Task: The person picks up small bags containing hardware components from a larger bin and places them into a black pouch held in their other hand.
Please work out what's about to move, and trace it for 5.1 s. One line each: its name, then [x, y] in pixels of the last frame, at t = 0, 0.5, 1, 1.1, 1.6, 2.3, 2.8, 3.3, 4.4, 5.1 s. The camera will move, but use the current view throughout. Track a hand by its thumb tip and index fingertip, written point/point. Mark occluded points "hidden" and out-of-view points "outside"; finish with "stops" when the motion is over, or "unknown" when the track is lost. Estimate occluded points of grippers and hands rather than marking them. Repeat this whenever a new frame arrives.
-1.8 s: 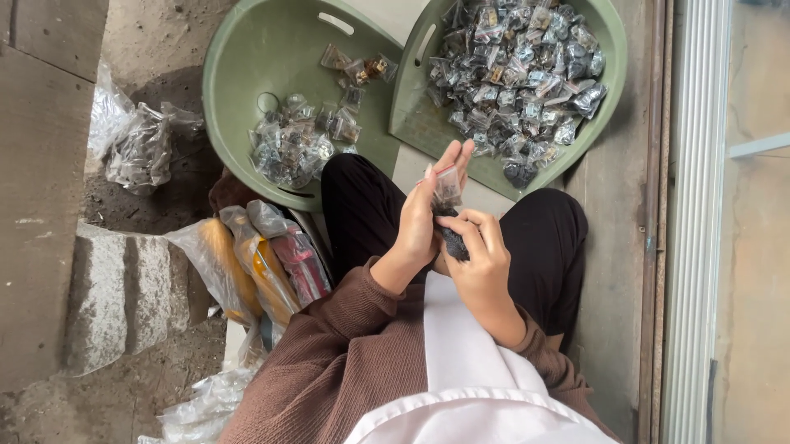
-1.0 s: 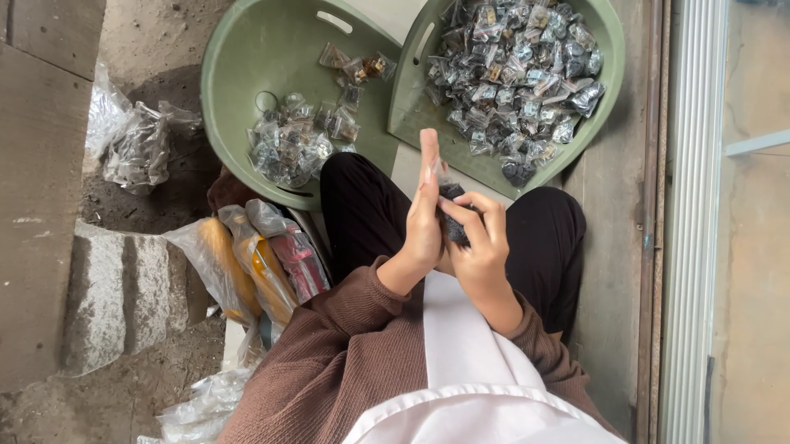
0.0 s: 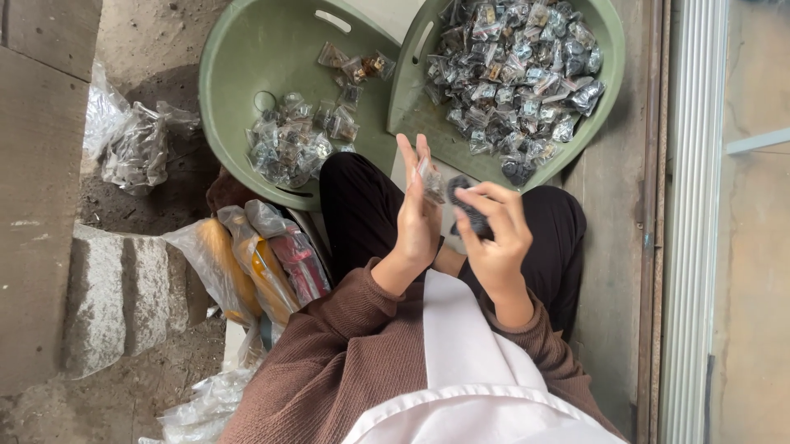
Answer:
black cloth: [469, 207] [467, 225] [467, 223] [472, 221] [477, 222] [493, 220] [493, 205] [470, 198] [476, 204] [465, 203]
small clear bag of hardware: [431, 181] [436, 182] [438, 183] [442, 185] [445, 188] [436, 184] [446, 188] [445, 190] [445, 189] [444, 178]
left hand: [419, 174]/[398, 138] [423, 176]/[397, 136] [428, 182]/[400, 136] [434, 186]/[405, 138] [436, 193]/[411, 139] [415, 179]/[425, 127] [428, 180]/[456, 144] [432, 181]/[457, 153] [433, 169]/[471, 138] [427, 162]/[461, 129]
right hand: [456, 205]/[457, 190] [463, 223]/[456, 215] [462, 216]/[459, 205] [467, 214]/[463, 204] [471, 216]/[467, 206] [490, 211]/[486, 200] [489, 195]/[489, 180] [469, 197]/[462, 190] [474, 193]/[473, 181] [460, 211]/[456, 201]

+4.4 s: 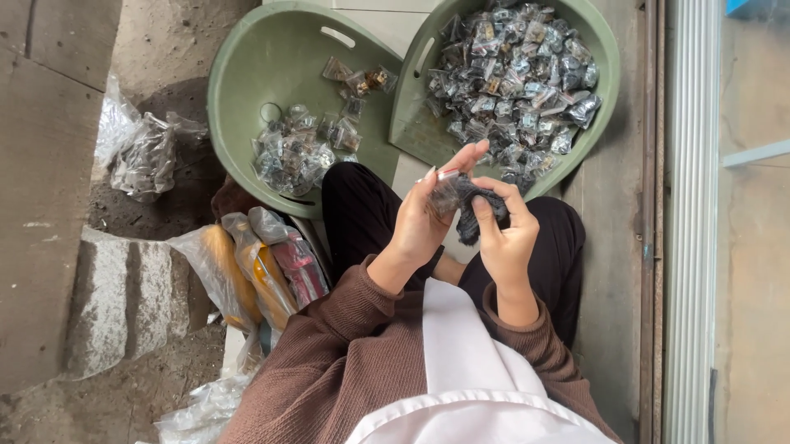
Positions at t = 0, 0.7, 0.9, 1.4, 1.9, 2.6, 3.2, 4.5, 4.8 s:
black cloth: [476, 207] [466, 206] [478, 200] [458, 193] [420, 224] [319, 189] [460, 197] [489, 156] [509, 190]
small clear bag of hardware: [446, 192] [445, 181] [438, 182] [426, 186] [397, 186] [256, 162] hidden hidden hidden
small clear bag of dark hardware: hidden hidden hidden hidden hidden hidden hidden [475, 134] [477, 172]
left hand: [434, 172]/[471, 143] [428, 165]/[461, 134] [421, 165]/[451, 136] [414, 172]/[439, 148] [390, 166]/[408, 145] [258, 165]/[239, 181] [366, 156]/[357, 143] [472, 128]/[468, 127] [468, 161]/[495, 118]
right hand: [474, 196]/[473, 184] [461, 214]/[456, 205] [471, 204]/[470, 194] [457, 194]/[451, 187] [411, 191]/[406, 198] [289, 158]/[290, 152] [462, 164]/[456, 166] [485, 143]/[486, 142] [495, 179]/[495, 176]

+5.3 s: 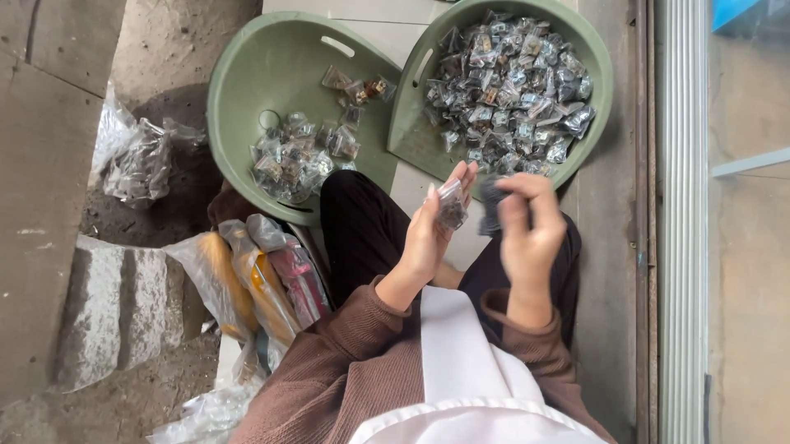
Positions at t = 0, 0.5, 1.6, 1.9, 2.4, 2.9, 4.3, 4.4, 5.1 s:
black cloth: [495, 205] [469, 228] [462, 221] [457, 220] [465, 229] [459, 235] [458, 247] [468, 245] [459, 220]
small clear bag of dark hardware: [451, 205] [455, 211] [449, 216] [450, 214] [452, 210] [445, 200] [407, 195] [408, 195] [445, 219]
left hand: [433, 190]/[464, 164] [442, 201]/[473, 176] [430, 201]/[475, 174] [422, 215]/[479, 180] [434, 194]/[468, 170] [420, 184]/[458, 156] [392, 195]/[406, 153] [386, 192]/[420, 154] [423, 198]/[479, 178]
right hand: [506, 194]/[497, 185] [470, 221]/[467, 212] [456, 223]/[453, 214] [451, 227]/[446, 226] [458, 226]/[456, 223] [442, 227]/[441, 226] [446, 242]/[448, 223] [461, 238]/[466, 218] [452, 220]/[448, 212]

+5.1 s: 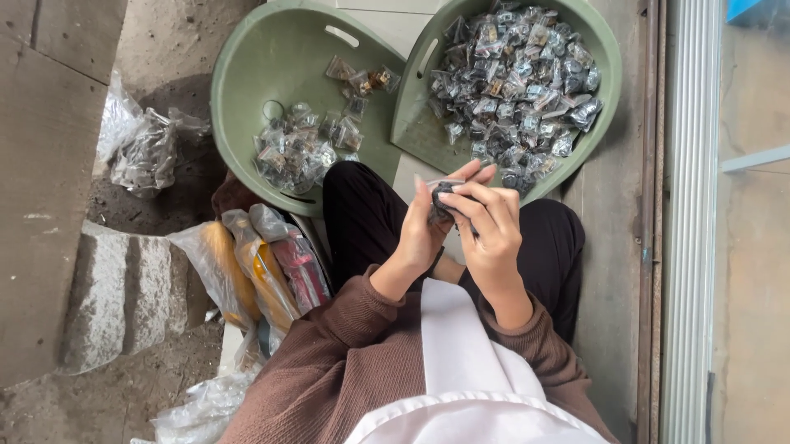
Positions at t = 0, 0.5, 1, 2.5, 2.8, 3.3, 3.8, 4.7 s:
black cloth: [452, 201] [458, 202] [460, 203] [453, 215] [480, 215] [472, 219] [483, 207] [463, 207]
small clear bag of dark hardware: [438, 201] [446, 208] [450, 217] [444, 189] [445, 191] [430, 193] stops
left hand: [416, 178]/[474, 160] [435, 192]/[481, 180] [432, 204]/[471, 215] [422, 167]/[457, 139] [431, 175]/[440, 138] [403, 173]/[428, 142] [429, 178]/[446, 156] [441, 182]/[455, 160]
right hand: [446, 201]/[441, 193] [456, 199]/[449, 192] [454, 195]/[449, 186] [449, 224]/[443, 219] [468, 216]/[468, 207] [460, 220]/[458, 212] [479, 197]/[480, 191] [463, 205]/[456, 201]

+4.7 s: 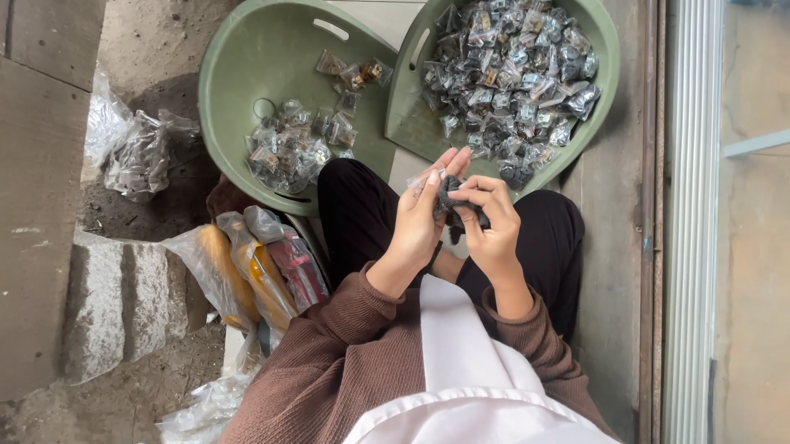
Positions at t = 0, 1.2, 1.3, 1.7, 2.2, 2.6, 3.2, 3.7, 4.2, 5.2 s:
black cloth: [458, 201] [354, 208] [335, 204] [332, 194] [449, 216] [467, 196] [470, 184] [498, 192] [462, 228] [474, 232]
small clear bag of dark hardware: [427, 191] [318, 169] [284, 155] [266, 155] hidden hidden hidden hidden hidden hidden
small clear bag of silver hardware: [449, 123] [449, 123] [449, 123] [449, 123] [449, 123] [449, 123] [440, 138] [440, 162] [461, 193] [445, 211]
left hand: [435, 175]/[449, 151] [316, 178]/[323, 183] [286, 170]/[293, 175] [253, 177]/[242, 176] [381, 181]/[377, 170] [437, 165]/[434, 168] [443, 122]/[443, 134] [428, 157]/[430, 170] [439, 204]/[446, 227] [438, 210]/[436, 230]
right hand: [458, 199]/[450, 195] [327, 179]/[329, 183] [298, 167]/[302, 172] [305, 157]/[306, 159] [450, 186]/[441, 185] [469, 165]/[462, 166] [480, 154]/[469, 161] [504, 185]/[516, 164] [456, 225]/[453, 217] [482, 221]/[472, 206]

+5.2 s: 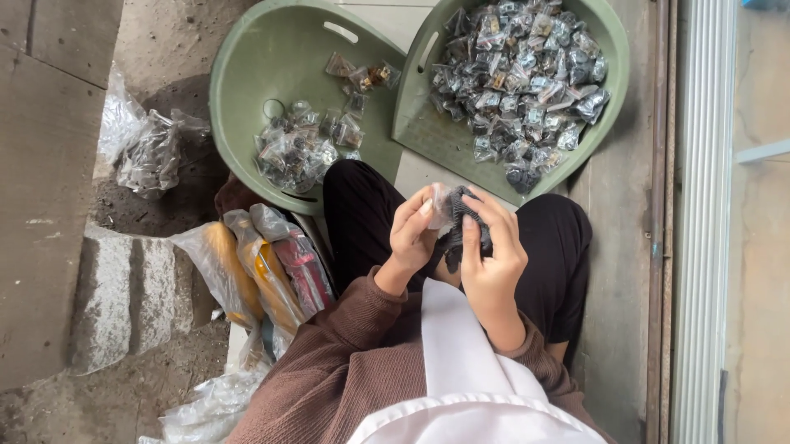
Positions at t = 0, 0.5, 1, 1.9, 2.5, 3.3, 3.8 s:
black cloth: [463, 224] [473, 215] [464, 232] [492, 200] [485, 197] [461, 219] [460, 209]
small clear bag of silver hardware: [441, 207] [447, 211] [451, 208] [457, 207] [460, 216] [453, 189] [449, 189]
left hand: [430, 204]/[428, 223] [445, 202]/[445, 227] [460, 201]/[478, 154] [445, 184]/[472, 181] [458, 193]/[479, 199] [438, 181]/[465, 163] [436, 181]/[459, 163]
right hand: [471, 213]/[461, 198] [453, 215]/[468, 190] [457, 212]/[460, 194] [486, 198]/[489, 181] [493, 196]/[479, 192] [452, 231]/[443, 227] [458, 216]/[454, 208]

